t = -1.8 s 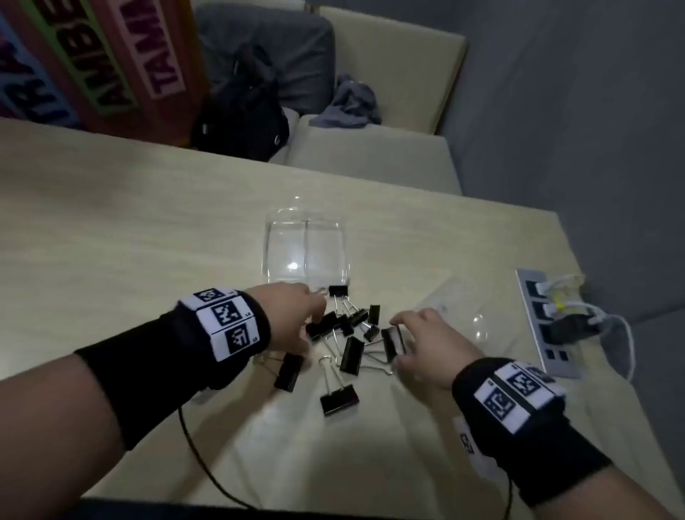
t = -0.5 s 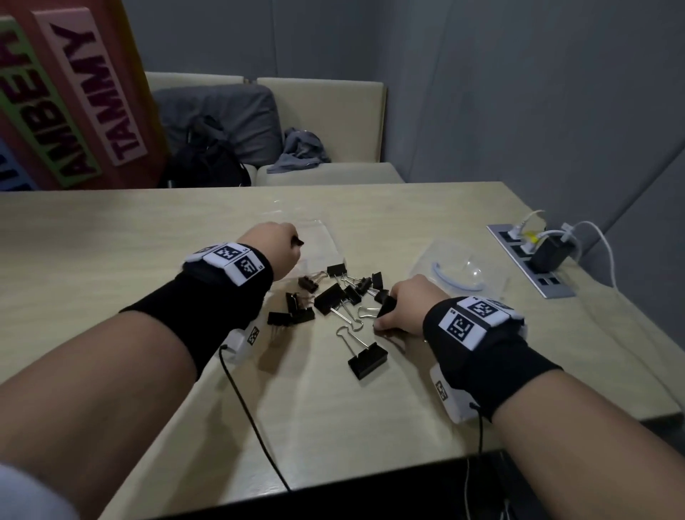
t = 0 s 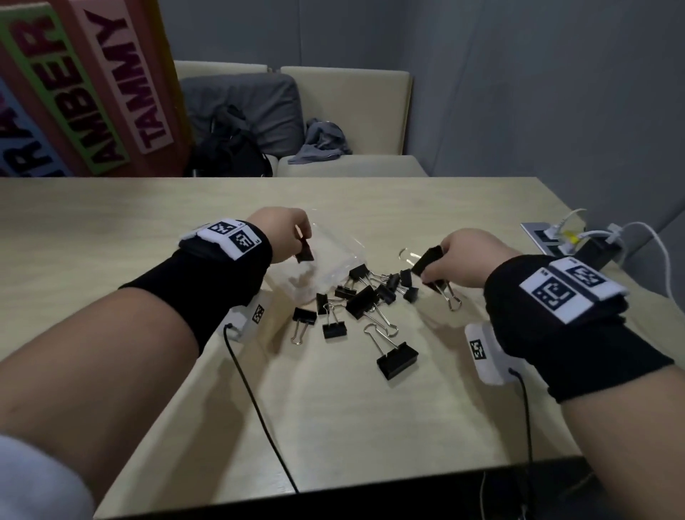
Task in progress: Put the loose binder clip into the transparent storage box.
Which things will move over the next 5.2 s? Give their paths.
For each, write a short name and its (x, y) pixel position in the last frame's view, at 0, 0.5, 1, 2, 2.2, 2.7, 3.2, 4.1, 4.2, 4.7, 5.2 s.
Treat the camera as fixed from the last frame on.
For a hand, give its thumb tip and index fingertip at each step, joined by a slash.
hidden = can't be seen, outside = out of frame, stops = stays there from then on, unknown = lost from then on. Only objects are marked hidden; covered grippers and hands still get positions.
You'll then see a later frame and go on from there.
transparent storage box: (321, 263) (311, 262) (318, 296) (307, 287) (321, 288) (318, 283) (318, 284) (327, 290) (327, 290) (327, 290) (312, 277)
large black binder clip: (396, 360) (396, 360) (396, 360) (396, 360) (396, 360) (396, 360) (396, 360) (430, 364) (437, 363) (443, 298) (330, 285)
large black binder clip: (362, 301) (362, 301) (362, 301) (362, 301) (362, 301) (362, 301) (362, 301) (399, 328) (396, 329) (321, 270) (281, 275)
large black binder clip: (428, 263) (361, 234) (314, 252) (300, 287) (343, 292) stops
black binder clip: (304, 252) (296, 279) (296, 279) (298, 280) (299, 281) (293, 305) (293, 305) (293, 305) (293, 305) (293, 305) hidden
left hand: (297, 242)/(307, 237) (268, 254)/(265, 231) (272, 276)/(274, 242) (280, 246)/(286, 247) (304, 279)/(303, 271) (290, 277)/(287, 270) (303, 286)/(295, 265) (389, 337)/(395, 316) (385, 325)/(393, 312) (322, 280)/(323, 261) (279, 261)/(289, 258)
right hand: (423, 274)/(438, 273) (349, 244)/(362, 245) (303, 260)/(304, 264) (305, 271)/(297, 282) (333, 264)/(327, 263) (350, 282)/(336, 287) (345, 293)/(329, 293) (419, 380)/(445, 353) (427, 376)/(459, 365) (438, 291)/(476, 309) (313, 291)/(329, 279)

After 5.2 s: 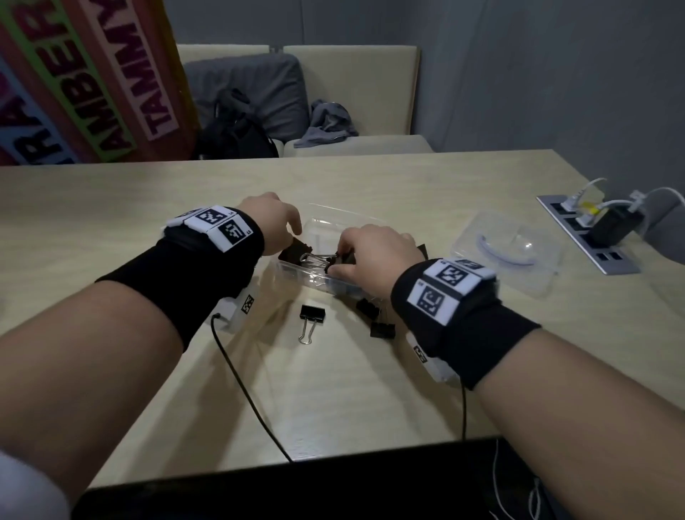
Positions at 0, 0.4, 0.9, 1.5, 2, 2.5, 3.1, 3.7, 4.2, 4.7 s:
transparent storage box: (326, 249) (338, 254) (332, 245) (332, 245) (332, 245) (332, 245) (332, 245) (332, 245) (361, 263) (367, 266)
medium black binder clip: (382, 330) (382, 330) (382, 330) (389, 334) hidden hidden (400, 259) (355, 240) stops
small black binder clip: (423, 258) (423, 258) (423, 258) (424, 281) (424, 274) (405, 213) (405, 224) (405, 237) stops
small black binder clip: (427, 283) (427, 283) (427, 283) (427, 283) (427, 283) (427, 283) (427, 283) (420, 281) (443, 236) hidden
left hand: (291, 238)/(300, 235) (322, 258)/(317, 244) (386, 347)/(397, 304) (374, 336)/(387, 314) (380, 322)/(420, 301) (389, 318)/(420, 302) (400, 277)/(402, 262) (328, 218)/(322, 199) (328, 234)/(327, 219) (332, 309)/(317, 300)
right hand: (327, 265)/(342, 254) (387, 233)/(386, 230) (405, 286)/(401, 243) (415, 295)/(421, 274) (424, 275)/(430, 273) (394, 225)/(394, 215) (421, 201)/(420, 200) (412, 283)/(423, 267) (428, 248)/(449, 254) (416, 225)/(410, 212)

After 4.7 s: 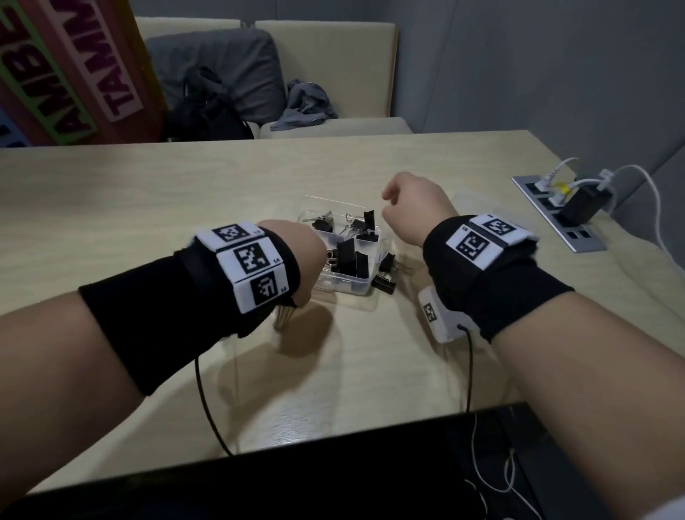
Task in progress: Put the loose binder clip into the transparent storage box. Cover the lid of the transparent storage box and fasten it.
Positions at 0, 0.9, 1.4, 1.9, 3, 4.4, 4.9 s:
transparent storage box: (340, 247) (340, 247) (343, 256) (364, 277) (367, 271) (365, 277) (376, 280)
transparent lid with handle: (482, 206) (482, 206) (482, 206) (482, 206) (482, 206) (379, 263) (375, 259)
small black binder clip: (383, 284) (407, 265) (413, 263) (384, 219) hidden hidden hidden
small black binder clip: (386, 263) (412, 260) (394, 243) (374, 224) hidden hidden hidden
left hand: (306, 293)/(290, 285) (333, 209)/(327, 193) (328, 278)/(307, 201) (332, 293)/(332, 205) (320, 281)/(333, 203) (336, 226)/(325, 198) (324, 216)/(327, 200)
right hand: (390, 206)/(385, 193) (396, 283)/(415, 259) (401, 274)/(417, 267) (369, 228)/(378, 206) (419, 252)/(413, 259) (362, 303)/(361, 266) (436, 264)/(437, 282)

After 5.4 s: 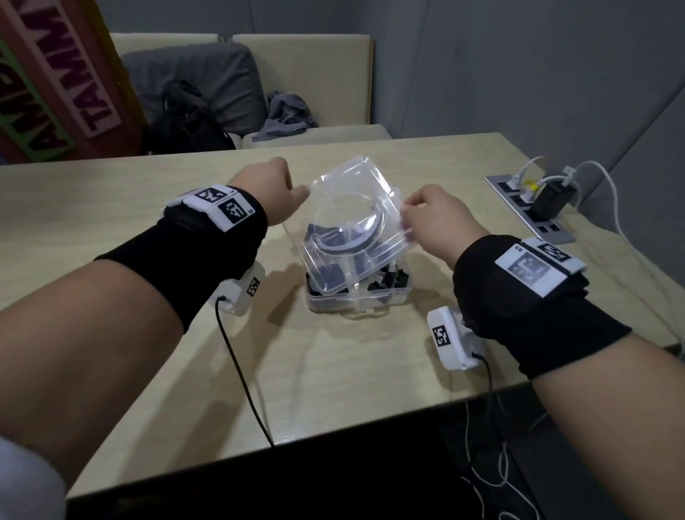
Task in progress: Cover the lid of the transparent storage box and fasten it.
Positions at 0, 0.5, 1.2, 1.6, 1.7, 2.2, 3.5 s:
transparent storage box: (356, 279) (356, 279) (356, 279) (355, 278) (353, 278) (347, 275) (368, 256)
transparent lid with handle: (348, 225) (354, 237) (358, 249) (355, 256) (352, 256) (347, 258) (369, 239)
left hand: (304, 186)/(286, 188) (314, 226)/(297, 256) (317, 245)/(317, 222) (314, 259)/(325, 219) (314, 260)/(321, 232) (332, 230)/(314, 227) (350, 245)/(309, 241)
right hand: (409, 210)/(402, 214) (397, 235)/(399, 241) (422, 250)/(408, 238) (412, 261)/(401, 237) (401, 263)/(380, 241) (361, 290)/(365, 272) (404, 245)/(406, 249)

